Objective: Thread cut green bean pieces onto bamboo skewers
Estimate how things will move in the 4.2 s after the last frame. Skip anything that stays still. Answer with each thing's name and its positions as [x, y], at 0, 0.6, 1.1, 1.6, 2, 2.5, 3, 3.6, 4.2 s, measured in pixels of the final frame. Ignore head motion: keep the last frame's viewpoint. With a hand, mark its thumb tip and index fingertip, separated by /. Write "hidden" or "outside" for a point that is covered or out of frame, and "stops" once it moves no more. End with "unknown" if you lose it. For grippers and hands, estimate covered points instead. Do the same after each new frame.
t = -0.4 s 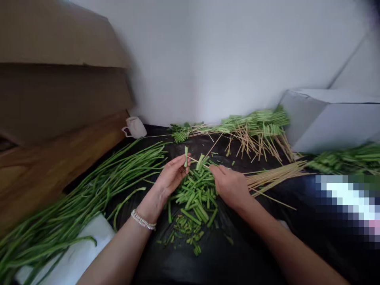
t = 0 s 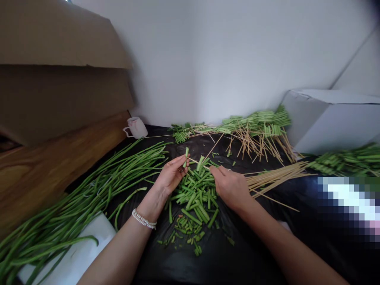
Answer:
bamboo skewer with bean pieces: [205, 166] [205, 167] [205, 168] [204, 168] [213, 159] [209, 162] [209, 163] [205, 167] [205, 167]
cut green bean piece: [186, 157] [188, 157] [191, 158] [197, 163] [205, 154] [201, 158] [201, 158] [197, 163] [197, 163]
cut green bean piece: hidden hidden hidden hidden hidden [196, 179] [193, 167] [188, 156] [188, 156]
left hand: [187, 158]/[189, 156] [188, 160]/[188, 157] [192, 162]/[192, 162] [198, 165]/[196, 167] [206, 177]/[204, 177] [204, 180]/[205, 180] [197, 169]/[197, 165] [189, 161]/[188, 157] [187, 160]/[186, 155]
right hand: [216, 174]/[210, 170] [216, 176]/[209, 171] [216, 177]/[210, 173] [215, 177]/[210, 174] [223, 167]/[219, 164] [219, 171]/[215, 168] [219, 171]/[215, 168] [215, 175]/[210, 172] [216, 175]/[210, 172]

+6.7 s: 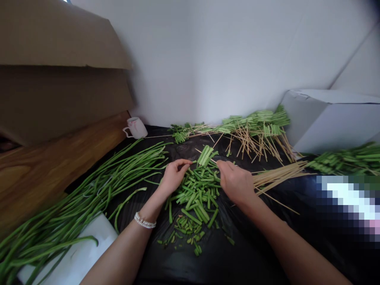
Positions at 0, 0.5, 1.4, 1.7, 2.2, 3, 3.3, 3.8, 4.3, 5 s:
bamboo skewer with bean pieces: [211, 160] [209, 162] [205, 166] [205, 167] [204, 168] [207, 163] [206, 163] [206, 164] [203, 167] [202, 167]
cut green bean piece: [202, 154] [200, 156] [196, 161] [196, 162] [195, 163] hidden hidden hidden hidden hidden
cut green bean piece: hidden [187, 167] [188, 156] [188, 157] [190, 158] [197, 156] [195, 158] [195, 159] [192, 162] [192, 163]
cut green bean piece: hidden hidden hidden hidden hidden hidden hidden [184, 171] [181, 156] [186, 157]
left hand: [191, 166]/[192, 163] [189, 172]/[192, 172] [188, 159]/[189, 156] [188, 159]/[188, 157] [189, 161]/[189, 160] [182, 162]/[184, 157] [183, 170]/[183, 172] [188, 173]/[187, 172] [184, 157]/[182, 156] [187, 160]/[187, 156]
right hand: [222, 168]/[217, 165] [219, 170]/[215, 167] [216, 173]/[212, 173] [215, 174]/[211, 172] [215, 176]/[210, 175] [219, 171]/[215, 170] [217, 172]/[214, 171] [217, 172]/[214, 171] [215, 175]/[210, 173] [215, 176]/[210, 174]

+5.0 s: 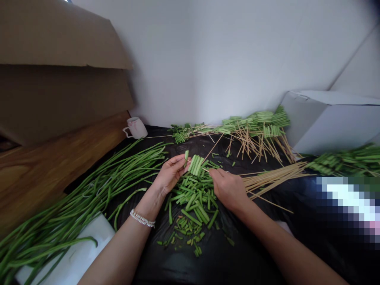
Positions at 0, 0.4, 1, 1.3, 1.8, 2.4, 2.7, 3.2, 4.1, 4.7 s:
bamboo skewer with bean pieces: [202, 168] [202, 169] [203, 169] [202, 168] [202, 168] [196, 161] [195, 159] [188, 151] [249, 135] [251, 136]
cut green bean piece: [186, 158] [187, 157] [188, 158] [190, 160] [192, 160] [178, 152] [178, 151] [157, 145] hidden hidden
left hand: [187, 160]/[187, 156] [188, 162]/[188, 157] [187, 161]/[187, 160] [190, 164]/[189, 163] [193, 164]/[192, 163] [183, 157]/[182, 158] [188, 160]/[184, 157] [169, 152]/[163, 153] [176, 158]/[177, 152] [178, 159]/[179, 153]
right hand: [215, 176]/[210, 174] [215, 177]/[211, 176] [215, 177]/[210, 176] [215, 178]/[210, 178] [214, 177]/[209, 176] [220, 171]/[214, 166] [221, 171]/[214, 166] [230, 165]/[224, 159] [237, 154]/[238, 158] [235, 157]/[235, 159]

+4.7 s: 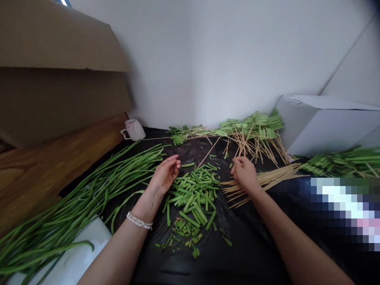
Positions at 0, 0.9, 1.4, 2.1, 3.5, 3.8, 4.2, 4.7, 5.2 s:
thin bamboo skewer: hidden [251, 181] [229, 176] [207, 171] [204, 171] [204, 168] [204, 171] stops
cut green bean piece: hidden hidden hidden hidden [190, 176] [190, 159] [191, 164] [193, 165] [195, 165]
left hand: [176, 161]/[178, 156] [179, 162]/[180, 158] [195, 177]/[199, 176] [192, 180]/[195, 179] [193, 179]/[194, 178] [188, 163]/[189, 161] [192, 166]/[194, 164] [193, 167]/[195, 165] [196, 170]/[196, 168]
right hand: [232, 159]/[232, 160] [240, 172]/[236, 173] [221, 170]/[215, 171] [214, 177]/[206, 170] [213, 177]/[206, 170] [214, 176]/[206, 166] [213, 177]/[205, 168] stops

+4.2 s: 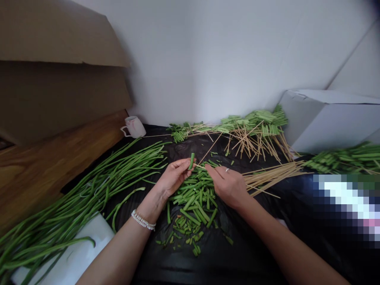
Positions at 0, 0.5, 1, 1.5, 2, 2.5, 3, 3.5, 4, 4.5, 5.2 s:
cut green bean piece: [192, 161] [194, 162] [196, 163] [189, 156] [189, 157] [191, 158] [192, 159] [204, 167] [209, 164] stops
cut green bean piece: hidden hidden hidden hidden hidden hidden hidden hidden hidden [187, 170] [185, 159]
left hand: [192, 163]/[195, 161] [194, 164]/[196, 162] [197, 167]/[197, 165] [189, 159]/[187, 158] [189, 161]/[188, 160] [190, 161]/[189, 161] [191, 163]/[189, 162] [202, 170]/[202, 170] [193, 178]/[191, 178] [191, 172]/[191, 174] [186, 160]/[188, 159]
right hand: [214, 175]/[206, 166] [215, 175]/[207, 166] [215, 176]/[206, 169] [215, 174]/[208, 167] [217, 175]/[209, 168] [216, 178]/[209, 173] [216, 178]/[209, 173] [212, 176]/[206, 171] [216, 172]/[211, 168] [216, 173]/[211, 168] [214, 175]/[208, 169]

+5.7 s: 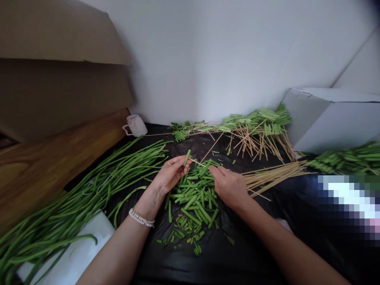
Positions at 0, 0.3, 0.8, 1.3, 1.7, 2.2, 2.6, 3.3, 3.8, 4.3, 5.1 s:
cut green bean piece: [187, 158] [187, 158] [190, 158] [193, 159] [203, 167] [207, 162] [206, 162] [207, 162] [203, 165] stops
cut green bean piece: hidden hidden hidden hidden hidden hidden [190, 172] [186, 158] [185, 157] [187, 157] [190, 156]
left hand: [189, 159]/[190, 158] [188, 159]/[190, 158] [190, 160]/[191, 160] [193, 163]/[193, 164] [202, 168]/[201, 171] [195, 179]/[195, 176] [195, 175]/[195, 174] [190, 161]/[190, 161] [187, 160]/[187, 156] [187, 160]/[187, 156] [190, 161]/[190, 159]

